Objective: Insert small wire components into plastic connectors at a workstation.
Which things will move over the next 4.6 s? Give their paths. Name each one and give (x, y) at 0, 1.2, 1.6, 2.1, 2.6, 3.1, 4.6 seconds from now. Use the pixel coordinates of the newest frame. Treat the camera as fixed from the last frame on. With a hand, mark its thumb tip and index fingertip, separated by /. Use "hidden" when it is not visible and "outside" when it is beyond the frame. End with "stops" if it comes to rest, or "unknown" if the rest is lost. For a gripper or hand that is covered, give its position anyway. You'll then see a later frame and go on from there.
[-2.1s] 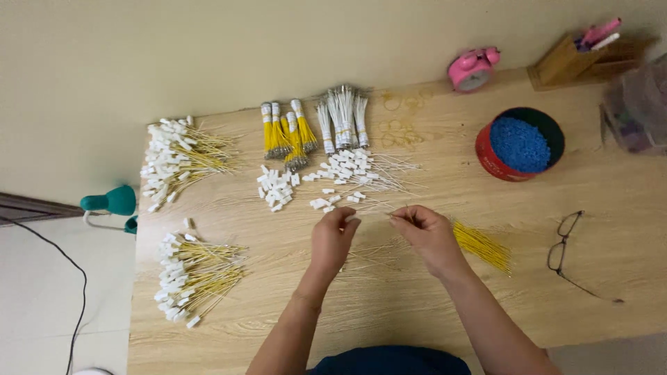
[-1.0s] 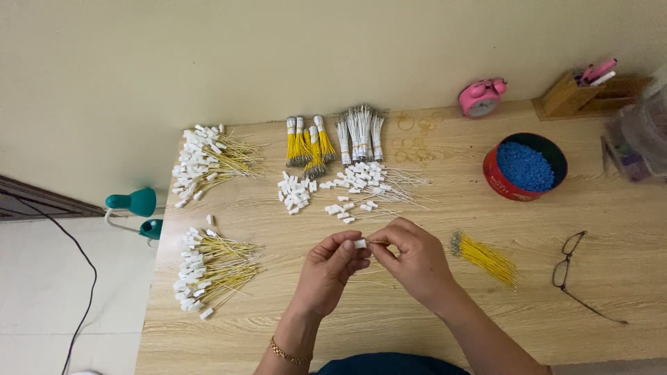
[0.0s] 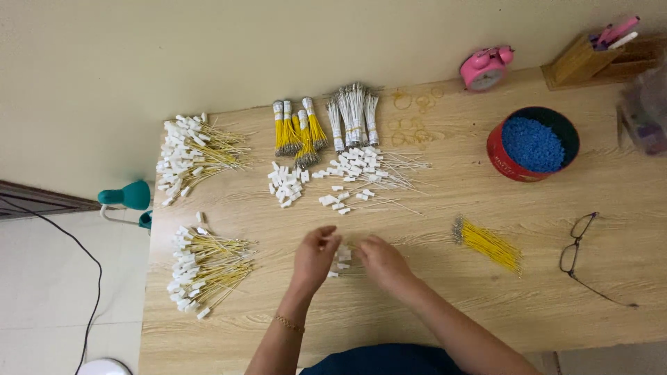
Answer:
white connector with wire: hidden (348, 175) (343, 174) (341, 230) (343, 234) (348, 235) (344, 243)
single yellow wire: hidden (393, 206) (385, 214) (361, 231) (363, 236) (365, 236) (355, 242)
left hand: (339, 236)/(337, 229) (354, 177)/(354, 171) (351, 178)/(347, 170) (346, 236)/(345, 223) (347, 240)/(349, 229) (350, 240)/(352, 230) (348, 246)/(350, 238)
right hand: (354, 254)/(358, 254) (389, 211)/(388, 206) (384, 222)/(383, 213) (366, 235)/(371, 227) (367, 245)/(369, 235) (369, 243)/(375, 238) (357, 242)/(363, 240)

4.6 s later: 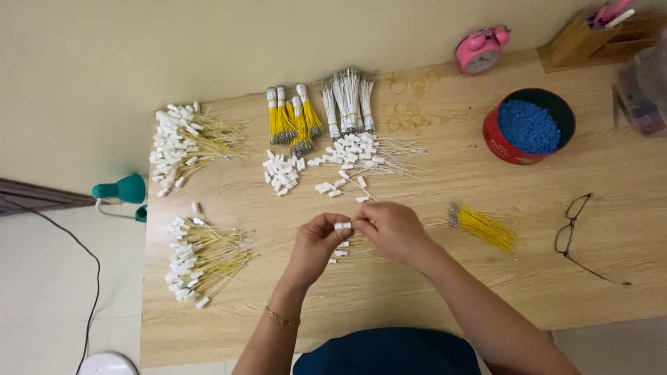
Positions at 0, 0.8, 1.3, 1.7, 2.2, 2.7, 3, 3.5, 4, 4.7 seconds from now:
white connector with wire: hidden hidden hidden (355, 164) (376, 166) (357, 212) (358, 216) (359, 219) (353, 235) (364, 239)
small bunch of yellow wires: hidden hidden (470, 217) (479, 183) (375, 216) (389, 214) (388, 218) (386, 219) (387, 231) (388, 233)
left hand: (347, 229)/(349, 222) (351, 186)/(363, 183) (364, 184)/(366, 180) (356, 170)/(353, 165) (365, 173)/(368, 166) (350, 221)/(352, 213) (354, 221)/(357, 221) (356, 224)/(360, 226) (337, 230)/(354, 226) (350, 235)/(363, 233)
right hand: (356, 224)/(361, 223) (477, 221)/(484, 210) (470, 222)/(481, 219) (489, 191)/(487, 184) (381, 225)/(379, 217) (377, 222)/(374, 218) (374, 226)/(374, 224) (373, 229)/(375, 223) (374, 242)/(376, 232) (381, 245)/(385, 238)

